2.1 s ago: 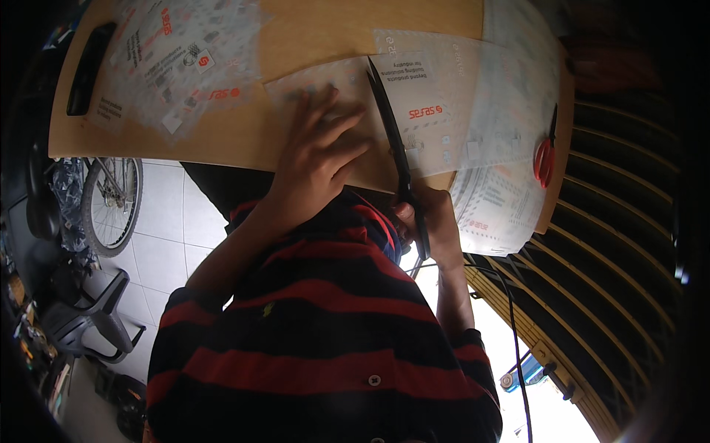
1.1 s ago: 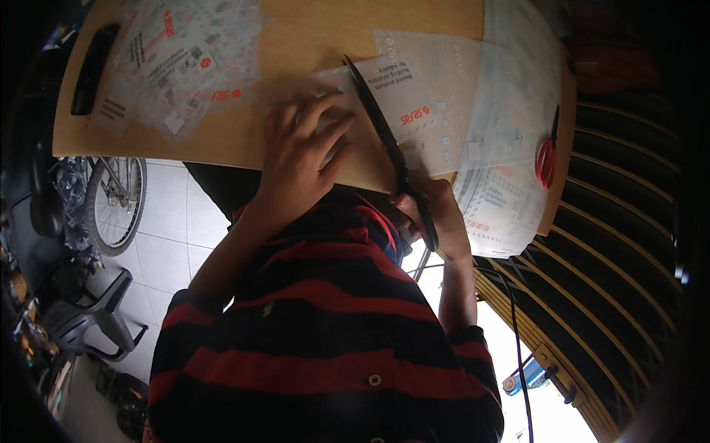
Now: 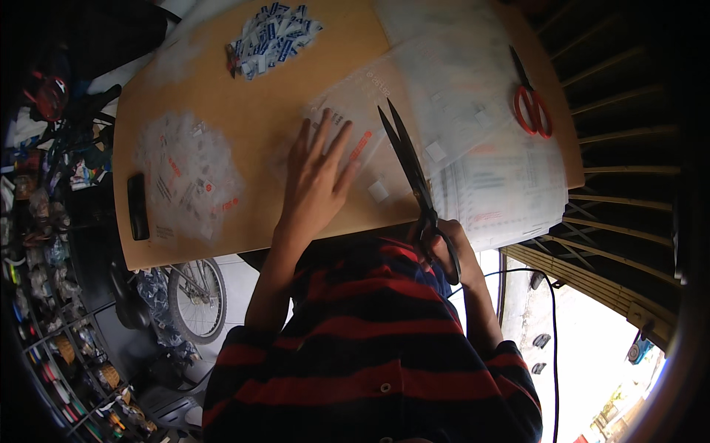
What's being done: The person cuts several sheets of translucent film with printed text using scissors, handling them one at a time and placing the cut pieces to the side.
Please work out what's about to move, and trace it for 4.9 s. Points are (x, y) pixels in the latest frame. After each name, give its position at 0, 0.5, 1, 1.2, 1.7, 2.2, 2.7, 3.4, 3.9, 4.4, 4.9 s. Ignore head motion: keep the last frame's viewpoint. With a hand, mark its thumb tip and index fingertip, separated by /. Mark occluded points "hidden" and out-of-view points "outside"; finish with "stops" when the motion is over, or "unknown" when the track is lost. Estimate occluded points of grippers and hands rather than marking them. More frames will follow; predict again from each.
large black scissors: (422, 194) (417, 197) (408, 200) (418, 207) (448, 225) (438, 283) (427, 264) (432, 269) stops
small translucent printed film piece: (305, 190) (296, 235) (175, 188) (178, 180) hidden hidden hidden hidden hidden hidden hidden
film piece with orange logo and black text: (342, 142) (330, 213) (174, 185) (178, 176) hidden hidden hidden hidden hidden hidden hidden
large translucent film sheet with white print: (408, 120) (408, 120) (408, 120) (408, 120) (365, 140) (363, 151) stops
left hand: (350, 172)/(348, 129) (318, 244)/(335, 224) (191, 197)/(185, 172) (217, 184)/(201, 163) (369, 218)/(342, 186) (351, 227)/(362, 202) (359, 229)/(373, 211) (360, 229)/(373, 211) (362, 229)/(375, 213) (363, 231)/(371, 220) (364, 229)/(367, 219)
right hand: (431, 239)/(414, 245) (425, 234)/(417, 247) (423, 241)/(412, 249) (435, 249)/(418, 254) (462, 282)/(434, 266) (450, 334)/(441, 313) (429, 314)/(433, 299) (430, 318)/(434, 307) (429, 320)/(438, 310) stops

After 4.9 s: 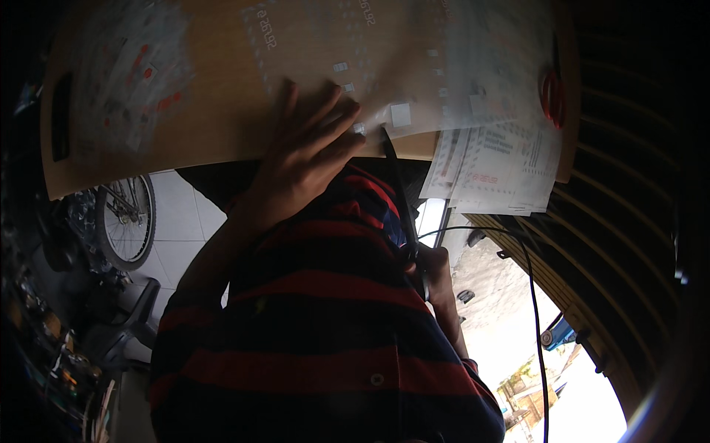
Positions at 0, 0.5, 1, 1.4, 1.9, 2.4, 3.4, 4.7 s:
large black scissors: (406, 217) (409, 216) (410, 215) (410, 210) (411, 200) (412, 189) (410, 170) (411, 159)
left hand: (345, 154)/(355, 144) (369, 152)/(370, 134) (368, 152)/(376, 139) (369, 153)/(376, 138) (367, 151)/(380, 138) (371, 148)/(379, 138) (371, 146)/(377, 124) (374, 117)/(350, 56)
right hand: (393, 266)/(403, 259) (397, 266)/(403, 259) (398, 262)/(404, 257) (400, 255)/(404, 255) (406, 244)/(403, 244) (409, 234)/(408, 234) (409, 216)/(410, 223) (408, 209)/(417, 219)

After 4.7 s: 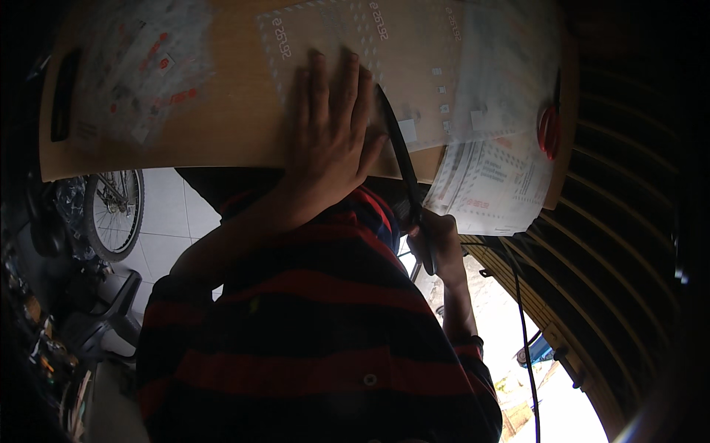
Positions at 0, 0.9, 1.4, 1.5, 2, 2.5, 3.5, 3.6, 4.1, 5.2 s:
large black scissors: (409, 179) (406, 163) (405, 154) (405, 153) (405, 142) (409, 132) (406, 113) (405, 112) (408, 107) (422, 118)
large translucent film sheet with white print: (379, 78) (384, 72) (384, 70) (384, 69) (387, 68) (389, 65) (397, 71) (396, 70) (395, 67) (371, 10)
left hand: (381, 137)/(367, 75) (377, 136)/(365, 74) (379, 135)/(363, 75) (380, 136)/(363, 76) (380, 134)/(365, 75) (377, 138)/(366, 77) (359, 50)/(339, 2) (357, 51)/(336, 2) (356, 55)/(334, 6) (344, 51)/(310, 2)
right hand: (403, 226)/(410, 237) (400, 206)/(401, 213) (400, 196)/(403, 207) (401, 194)/(402, 202) (400, 178)/(402, 193) (407, 163)/(404, 186) (404, 144)/(408, 172) (404, 144)/(408, 172) (406, 139)/(411, 168) (436, 172)/(407, 176)

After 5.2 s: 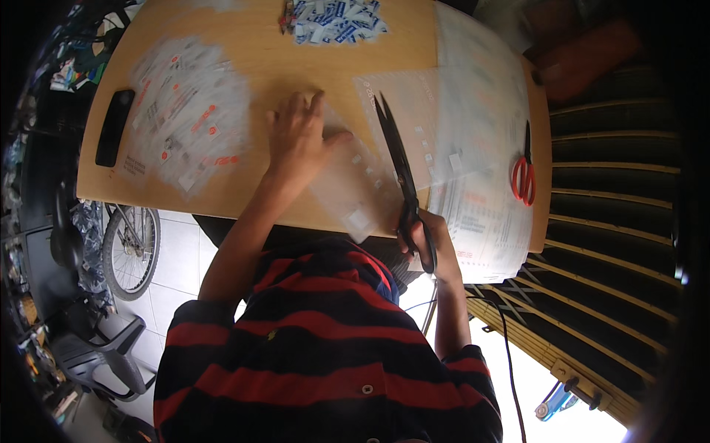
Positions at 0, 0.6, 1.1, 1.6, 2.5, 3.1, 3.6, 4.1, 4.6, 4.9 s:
large black scissors: (406, 185) (387, 265) (382, 289) (375, 278) (373, 269) (370, 260) (368, 249) (366, 240) (356, 216) (349, 212)
translucent film strip with white print: (336, 168) (332, 169) (330, 184) (328, 186) (326, 186) (326, 185) (326, 186) (326, 186) (328, 183) (360, 166)
left hand: (348, 135)/(322, 94) (321, 226)/(314, 177) (321, 230)/(327, 203) (326, 230)/(332, 221) (331, 227)/(333, 222) (333, 228)/(334, 219) (332, 228)/(333, 220) (330, 227)/(332, 221) (329, 228)/(331, 219) (308, 227)/(313, 210)
right hand: (417, 223)/(399, 234) (391, 320)/(385, 306) (390, 343)/(394, 324) (374, 330)/(386, 318) (367, 319)/(380, 310) (367, 307)/(371, 297) (368, 294)/(375, 295) (366, 288)/(375, 289) (355, 258)/(370, 266) (353, 256)/(363, 266)

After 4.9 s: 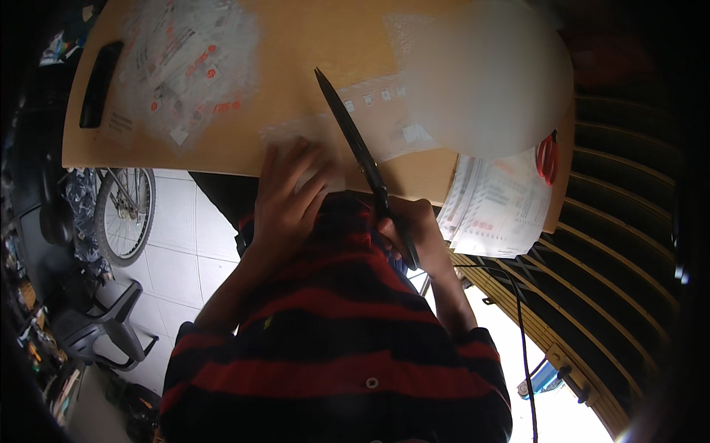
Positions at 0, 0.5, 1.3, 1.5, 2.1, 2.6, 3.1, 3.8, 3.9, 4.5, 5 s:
large black scissors: (369, 169) (437, 180) (410, 152) (410, 151) (448, 154) (431, 238) (419, 222) (420, 217) (420, 217) (419, 214) (419, 207)
large translucent film sheet with white print: (406, 47) (406, 47) (406, 47) (406, 47) (467, 75) (435, 76) (417, 72) (414, 77) stops
translucent film strip with white print: (385, 119) (385, 152) (169, 55) (165, 50) hidden hidden hidden hidden hidden hidden hidden
small film piece with white print: (302, 155) (337, 117) (160, 63) (157, 57) hidden hidden hidden hidden hidden hidden hidden
left hand: (320, 184)/(327, 164) (365, 196)/(382, 159) (164, 66)/(145, 62) (164, 57)/(127, 49) (414, 128)/(435, 101) (398, 139)/(420, 103) (402, 139)/(425, 105) (406, 134)/(427, 88) (407, 134)/(426, 88) unknown
right hand: (374, 221)/(382, 231) (434, 227)/(412, 233) (410, 184)/(409, 202) (412, 180)/(408, 194) (446, 213)/(417, 205) (427, 299)/(413, 290) (410, 276)/(403, 265) (402, 268)/(405, 263) (403, 267)/(405, 263) (401, 260)/(404, 260) (398, 253)/(401, 250)

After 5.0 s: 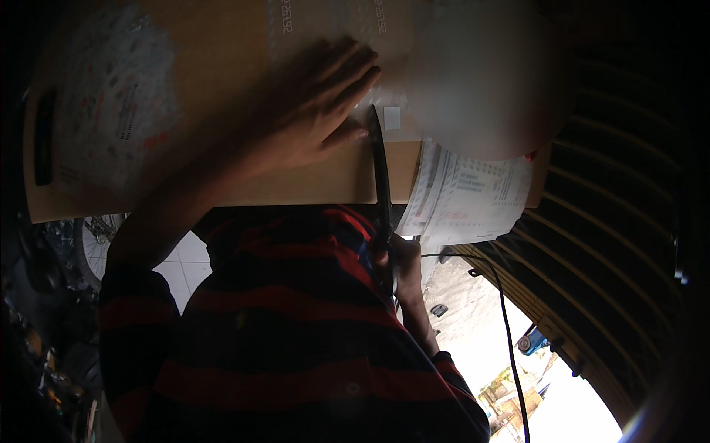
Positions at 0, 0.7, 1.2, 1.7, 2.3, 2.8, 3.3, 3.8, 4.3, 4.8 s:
large black scissors: (384, 200) (382, 187) (382, 186) (386, 180) (393, 166) (396, 149) (394, 130) (393, 106) (392, 63) (395, 154)
large translucent film sheet with white print: (357, 64) (357, 66) (359, 62) (354, 64) (355, 62) (357, 61) (359, 61) (357, 60) (363, 63) (400, 67)
left hand: (360, 129)/(376, 68) (361, 133)/(375, 68) (355, 111)/(353, 45) (357, 113)/(351, 45) (356, 113)/(351, 46) (357, 113)/(353, 45) (359, 116)/(353, 45) (358, 117)/(350, 46) (354, 118)/(348, 52) (277, 138)/(288, 94)
right hand: (364, 255)/(370, 247) (370, 241)/(369, 239) (372, 237)/(368, 235) (369, 227)/(376, 240) (389, 207)/(385, 224) (395, 184)/(390, 211) (388, 163)/(391, 193) (396, 127)/(393, 175) (395, 74)/(394, 132) (404, 213)/(382, 213)

